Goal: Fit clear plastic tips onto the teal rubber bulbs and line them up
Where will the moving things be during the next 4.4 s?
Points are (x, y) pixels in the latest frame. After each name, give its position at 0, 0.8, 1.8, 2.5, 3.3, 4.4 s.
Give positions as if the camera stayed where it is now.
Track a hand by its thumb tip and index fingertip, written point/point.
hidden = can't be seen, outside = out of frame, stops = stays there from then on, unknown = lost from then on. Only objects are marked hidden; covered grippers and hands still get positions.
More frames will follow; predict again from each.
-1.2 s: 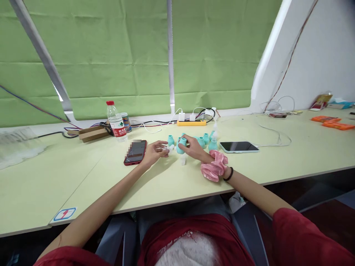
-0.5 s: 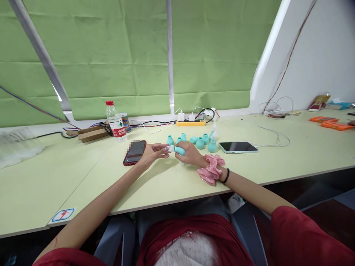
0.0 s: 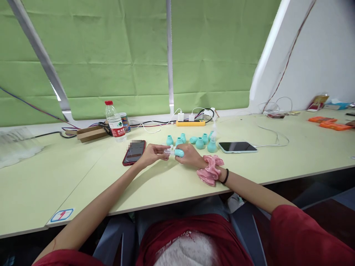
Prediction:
teal rubber bulb: (179, 153) (179, 154) (183, 145) (185, 143) (180, 152) (180, 155)
clear plastic tip: (171, 152) (172, 154) (175, 142) (177, 139) (171, 150) (172, 154)
left hand: (171, 156)/(172, 149) (172, 157)/(173, 151) (162, 153)/(165, 147) (176, 152)/(180, 150) (164, 148)/(166, 148) (168, 156)/(169, 153)
right hand: (178, 156)/(176, 153) (177, 158)/(177, 159) (177, 148)/(177, 144) (178, 145)/(181, 147) (176, 155)/(174, 152) (177, 159)/(177, 158)

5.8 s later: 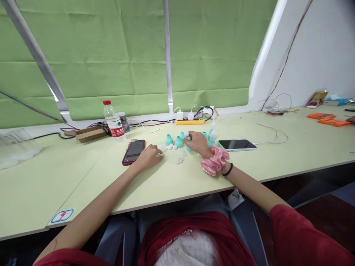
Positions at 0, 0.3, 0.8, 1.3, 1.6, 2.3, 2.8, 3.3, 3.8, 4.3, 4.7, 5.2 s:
clear plastic tip: hidden hidden hidden (175, 159) (175, 155) (172, 155) (172, 155) (170, 155) stops
left hand: (163, 156)/(163, 154) (163, 155)/(164, 157) (162, 155)/(165, 156) (166, 155)/(169, 153) (168, 156)/(168, 154) (169, 157)/(169, 153) (168, 155)/(170, 155) (167, 156)/(172, 154) (167, 157)/(171, 155) (169, 154)/(171, 152) (170, 159)/(171, 151) (171, 158)/(171, 152)
right hand: (186, 139)/(189, 140) (189, 135)/(189, 129) (172, 157)/(168, 153) (179, 163)/(171, 159) (176, 158)/(171, 154) (174, 159)/(172, 154) (172, 158)/(171, 155) (172, 157)/(171, 156) (172, 156)/(171, 156) (171, 155)/(170, 153) stops

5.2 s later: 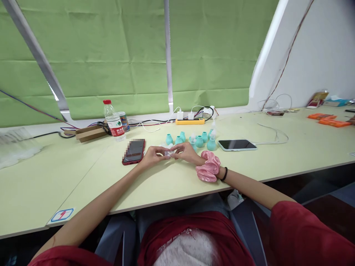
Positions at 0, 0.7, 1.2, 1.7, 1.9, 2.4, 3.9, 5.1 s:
teal rubber bulb: (179, 140) (179, 140) (175, 145) (172, 149) (170, 157) (176, 151) stops
clear plastic tip: (169, 153) (168, 154) (164, 150) (163, 146) (163, 145) (165, 148) (171, 153) (169, 148)
left hand: (171, 157)/(171, 152) (170, 156)/(172, 153) (166, 152)/(167, 148) (161, 146)/(164, 143) (159, 144)/(164, 142) (161, 146)/(167, 147) (173, 152)/(175, 150) (162, 146)/(160, 145)
right hand: (171, 156)/(170, 152) (170, 155)/(170, 152) (178, 144)/(174, 138) (173, 150)/(173, 147) (170, 161)/(168, 153) (173, 154)/(170, 150) (180, 161)/(184, 162) (170, 154)/(174, 155)

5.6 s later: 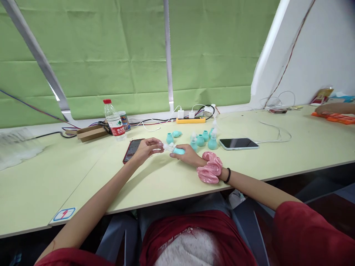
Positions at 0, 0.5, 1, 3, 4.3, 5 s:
teal rubber bulb: (179, 151) (180, 153) (180, 155) hidden (160, 139) (160, 139)
clear plastic tip: (170, 149) (171, 148) (171, 150) hidden (158, 130) (158, 130)
right hand: (172, 154)/(174, 155) (171, 155)/(175, 157) (171, 157)/(176, 158) (170, 157)/(172, 158) (165, 154)/(164, 145) (165, 155)/(164, 146)

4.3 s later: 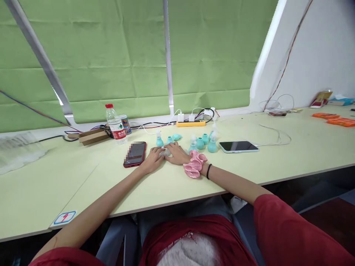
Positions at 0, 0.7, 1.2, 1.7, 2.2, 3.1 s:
right hand: (165, 157)/(164, 148) (165, 158)/(164, 150) (166, 160)/(163, 150) (166, 159)/(163, 152) (168, 158)/(169, 151) (181, 144)/(175, 146)

